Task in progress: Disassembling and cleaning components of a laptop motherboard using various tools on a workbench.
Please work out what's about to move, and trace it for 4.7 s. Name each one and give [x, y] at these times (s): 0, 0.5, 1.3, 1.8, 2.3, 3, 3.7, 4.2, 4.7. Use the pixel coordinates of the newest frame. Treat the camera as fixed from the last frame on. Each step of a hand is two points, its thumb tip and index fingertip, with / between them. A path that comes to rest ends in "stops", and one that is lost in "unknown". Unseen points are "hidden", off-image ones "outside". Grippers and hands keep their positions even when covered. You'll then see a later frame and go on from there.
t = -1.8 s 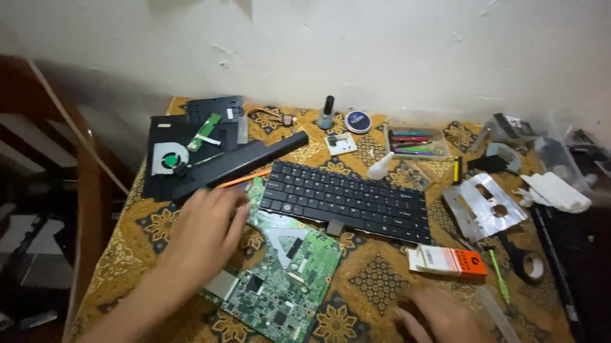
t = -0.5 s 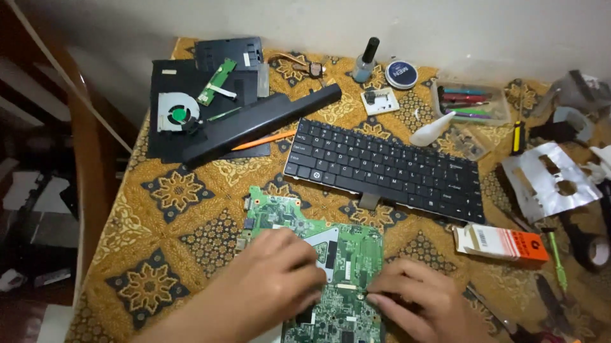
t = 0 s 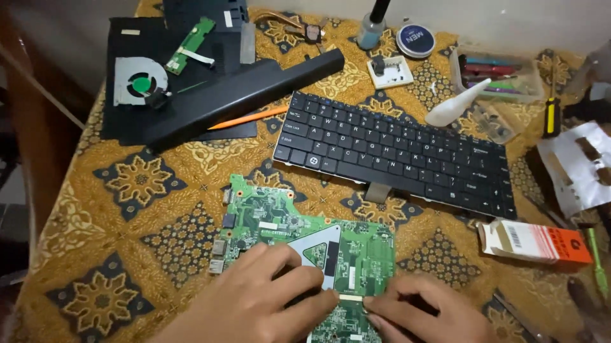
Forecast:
left hand: [343, 332]/[336, 302] [347, 338]/[333, 299] outside/[336, 302] [346, 327]/[338, 299] [345, 320]/[336, 296] [342, 331]/[333, 296] outside/[333, 298] outside/[334, 297] [340, 338]/[331, 297]
right hand: [370, 317]/[361, 304] [374, 312]/[361, 299] [370, 301]/[361, 295] [375, 294]/[365, 286] [376, 296]/[363, 289] [367, 294]/[366, 289] [368, 294]/[367, 290] [368, 296]/[366, 289] [379, 293]/[373, 285]

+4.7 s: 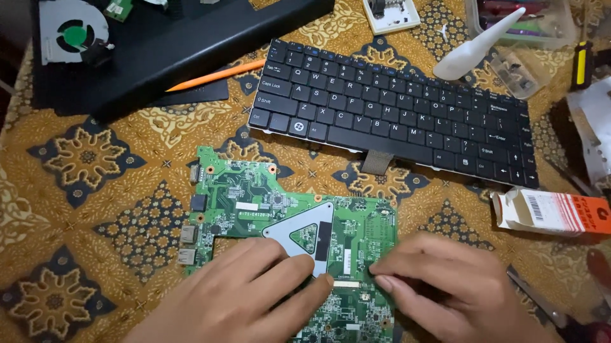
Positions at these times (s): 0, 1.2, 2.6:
left hand: [335, 338]/[324, 287] [320, 317]/[330, 278] [331, 299]/[326, 279]
right hand: [380, 280]/[373, 270] [370, 282]/[364, 273] [361, 268]/[363, 258]

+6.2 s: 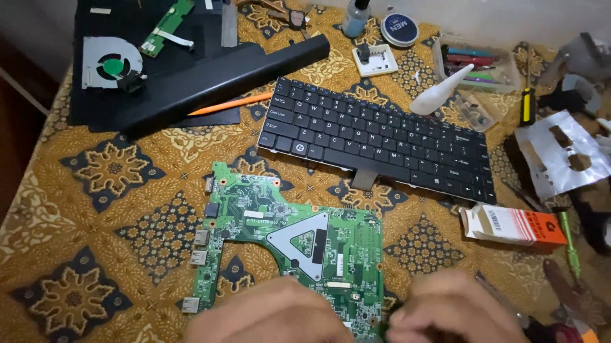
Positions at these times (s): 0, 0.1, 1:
white plastic glue bottle: [437, 93] [437, 93] [435, 168]
left hand: [280, 313]/[268, 339] [345, 313]/outside [367, 300]/[367, 291]
right hand: [396, 333]/[390, 320] [430, 273]/[430, 275] [455, 167]/[443, 144]

